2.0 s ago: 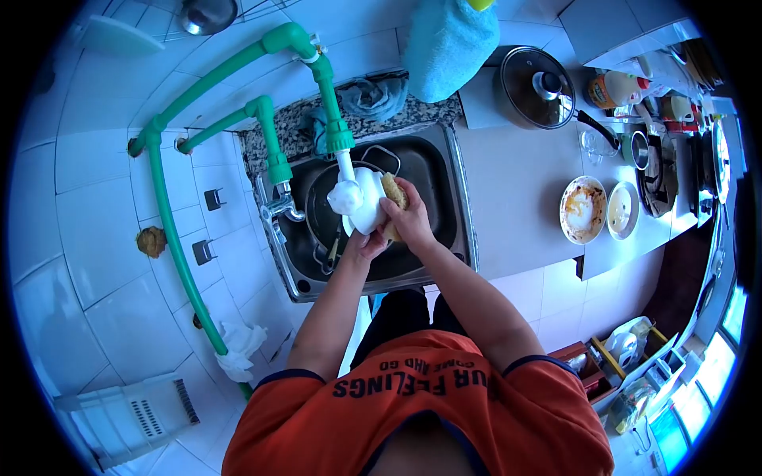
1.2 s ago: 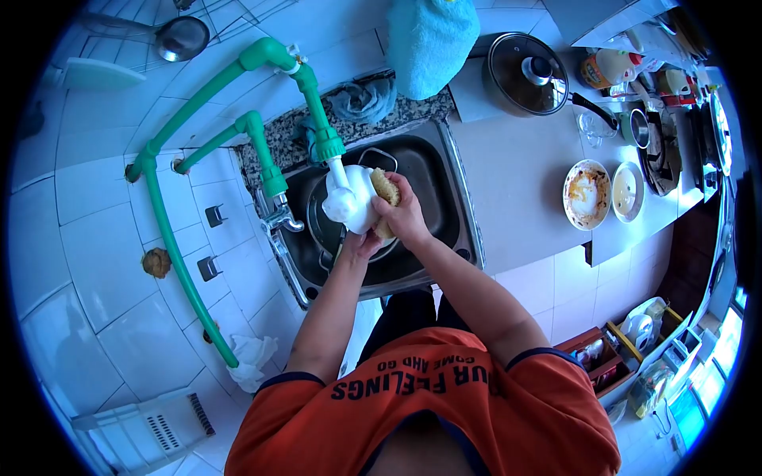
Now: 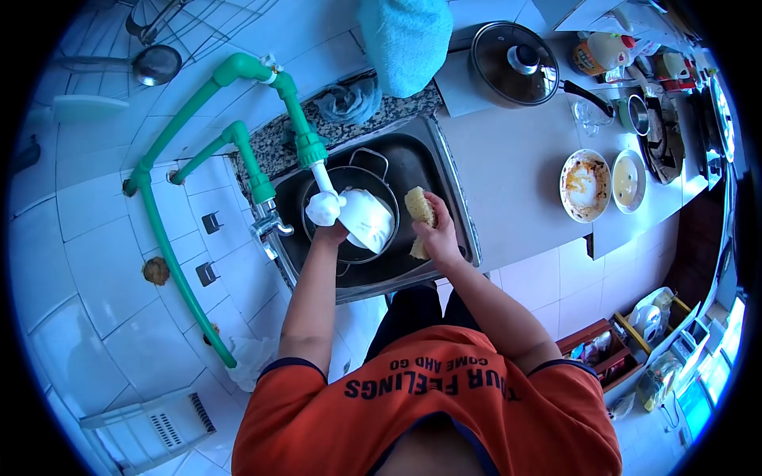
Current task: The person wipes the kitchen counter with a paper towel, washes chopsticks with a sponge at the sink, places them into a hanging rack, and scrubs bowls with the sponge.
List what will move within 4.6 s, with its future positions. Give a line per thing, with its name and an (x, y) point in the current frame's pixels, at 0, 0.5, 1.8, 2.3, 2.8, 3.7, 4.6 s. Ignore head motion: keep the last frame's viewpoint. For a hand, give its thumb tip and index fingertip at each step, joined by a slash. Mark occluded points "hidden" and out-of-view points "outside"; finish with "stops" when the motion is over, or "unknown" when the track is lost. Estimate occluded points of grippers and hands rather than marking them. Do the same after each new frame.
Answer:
yellow sponge: (419, 214) (427, 245) (378, 242) (362, 216) hidden hidden (378, 245)
white bowl: (366, 220) (400, 202) (494, 167) stops
white bowl: hidden (362, 213) (342, 226) (340, 205) (349, 204) (348, 200) (330, 233)
left hand: (347, 198)/(359, 192) (394, 213)/(402, 209) (324, 243)/(319, 236) (335, 215)/(329, 202) (350, 229)/(331, 207) (349, 227)/(332, 204) (364, 186)/(359, 176)
right hand: (415, 224)/(422, 196) (423, 251)/(429, 229) (351, 225)/(355, 217) (366, 221)/(350, 219) (376, 239)/(360, 233) (373, 233)/(358, 231) (353, 234)/(353, 219)

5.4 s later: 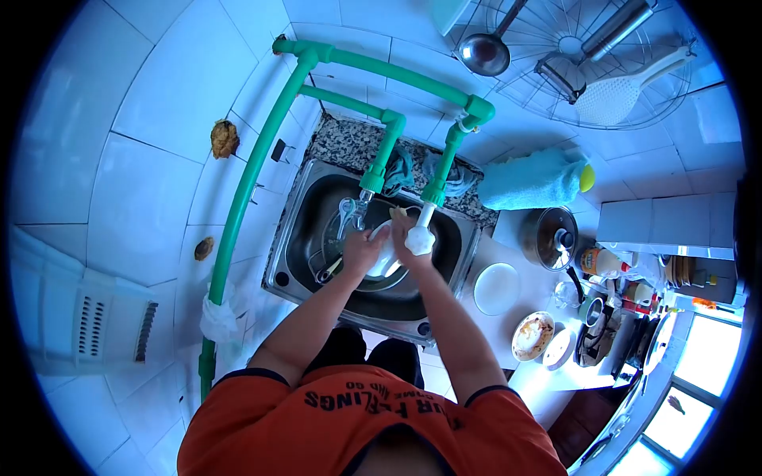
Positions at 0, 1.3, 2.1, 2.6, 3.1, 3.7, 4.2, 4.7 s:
yellow sponge: (398, 215) (403, 217) (406, 273) (405, 281) (412, 264) (412, 258) (411, 253) (420, 265)
white bowl: (383, 251) (384, 259) (385, 250) (380, 246) (389, 253) (388, 275) (387, 260) (390, 240)
left hand: (385, 229)/(377, 241) (395, 232)/(387, 241) (381, 227)/(381, 236) (379, 224)/(376, 231) (376, 221)/(383, 227) (389, 236)/(387, 253) (381, 234)/(378, 248) (366, 218)/(385, 220)
right hand: (395, 232)/(399, 221) (395, 235)/(403, 222) (414, 255)/(418, 242) (409, 272)/(408, 257) (420, 251)/(415, 243) (412, 246)/(409, 232) (403, 231)/(392, 229) (423, 234)/(407, 231)

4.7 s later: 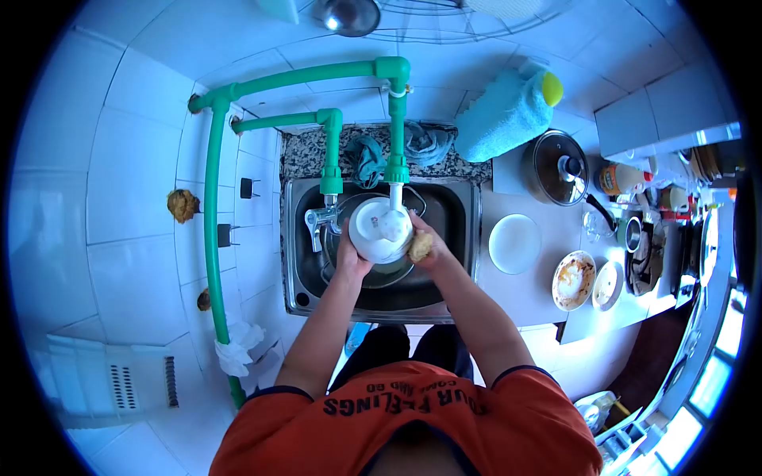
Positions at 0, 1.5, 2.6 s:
yellow sponge: (420, 246) (402, 244) hidden
left hand: (348, 219)/(369, 213) (379, 255)/(373, 228) (384, 255)/(376, 230)
right hand: (411, 214)/(396, 216) (411, 250)/(393, 245) (404, 266)/(390, 255)

